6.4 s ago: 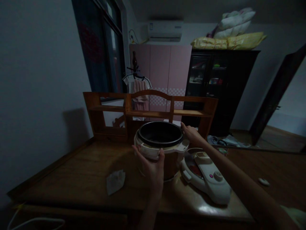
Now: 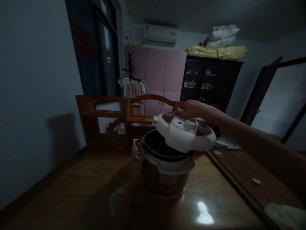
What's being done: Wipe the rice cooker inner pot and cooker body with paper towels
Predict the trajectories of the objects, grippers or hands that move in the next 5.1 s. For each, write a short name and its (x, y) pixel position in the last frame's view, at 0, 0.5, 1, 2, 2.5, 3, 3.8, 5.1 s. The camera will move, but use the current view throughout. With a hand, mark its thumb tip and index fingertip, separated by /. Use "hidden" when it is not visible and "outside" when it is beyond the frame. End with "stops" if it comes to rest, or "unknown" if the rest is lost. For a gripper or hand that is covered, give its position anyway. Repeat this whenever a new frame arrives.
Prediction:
rice cooker body: (167, 166) (166, 171) (166, 174) (165, 176) (166, 176) (167, 177) (167, 178) (164, 179)
white rice cooker lid: (185, 130) (173, 135) (171, 139) hidden hidden (170, 143) (169, 143) (168, 146)
right hand: (174, 112)/(181, 110) (164, 120)/(171, 116) (161, 125)/(168, 120) unknown

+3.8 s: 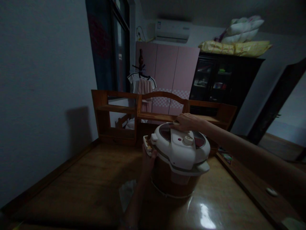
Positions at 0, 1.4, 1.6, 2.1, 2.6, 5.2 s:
rice cooker body: (177, 178) (174, 179) (175, 178) (176, 178) (178, 178) (209, 179)
white rice cooker lid: (182, 142) (180, 145) (181, 145) (181, 145) (181, 145) (215, 146)
right hand: (170, 127)/(179, 124) (170, 130)/(177, 126) (171, 131)/(175, 125) (173, 132)/(175, 127) (173, 132)/(175, 126) unknown

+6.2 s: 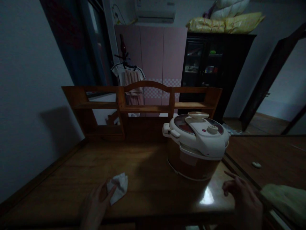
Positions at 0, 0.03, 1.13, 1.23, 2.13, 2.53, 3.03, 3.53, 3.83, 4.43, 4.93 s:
white paper towel: hidden hidden (155, 182) (151, 183) (143, 185) (143, 181) (138, 175) (141, 173) (149, 179) (144, 203) (145, 196)
right hand: (237, 180)/(228, 174) (233, 182)/(224, 177) (173, 180)/(171, 180) (174, 180)/(172, 179) (153, 172)/(151, 171) (155, 172)/(153, 172) (149, 183)/(145, 183) (150, 180)/(149, 179) (161, 176)/(159, 177) (165, 205)/(167, 194) (160, 181)/(159, 179)

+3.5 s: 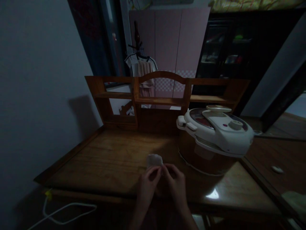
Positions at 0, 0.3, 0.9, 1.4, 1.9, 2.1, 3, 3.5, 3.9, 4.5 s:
white paper towel: (154, 161) (161, 166) (156, 186) (156, 181) (157, 182) (155, 183) (164, 167) (164, 162) (167, 162) (166, 164)
left hand: (160, 170)/(162, 169) (152, 169)/(152, 170) (134, 190)/(131, 183) (142, 170)/(143, 170) (150, 164)/(150, 159) (158, 169)/(158, 164) (160, 152)/(162, 148) (161, 148)/(162, 145) (159, 148)/(159, 146) (159, 151)/(160, 147)
right hand: (164, 167)/(162, 166) (174, 165)/(172, 167) (177, 192)/(178, 182) (173, 170)/(171, 169) (175, 169)/(177, 160) (165, 191)/(162, 181) (179, 180)/(175, 172) (178, 169)/(177, 160) (182, 165)/(179, 160) (182, 167)/(176, 160)

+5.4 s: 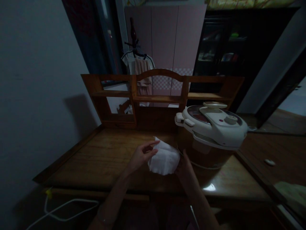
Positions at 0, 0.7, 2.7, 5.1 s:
white paper towel: (164, 158) (161, 160) (160, 169) (144, 162)
left hand: (158, 150)/(159, 142) (154, 152)/(152, 143) (158, 162)/(158, 156) (140, 172)/(144, 160)

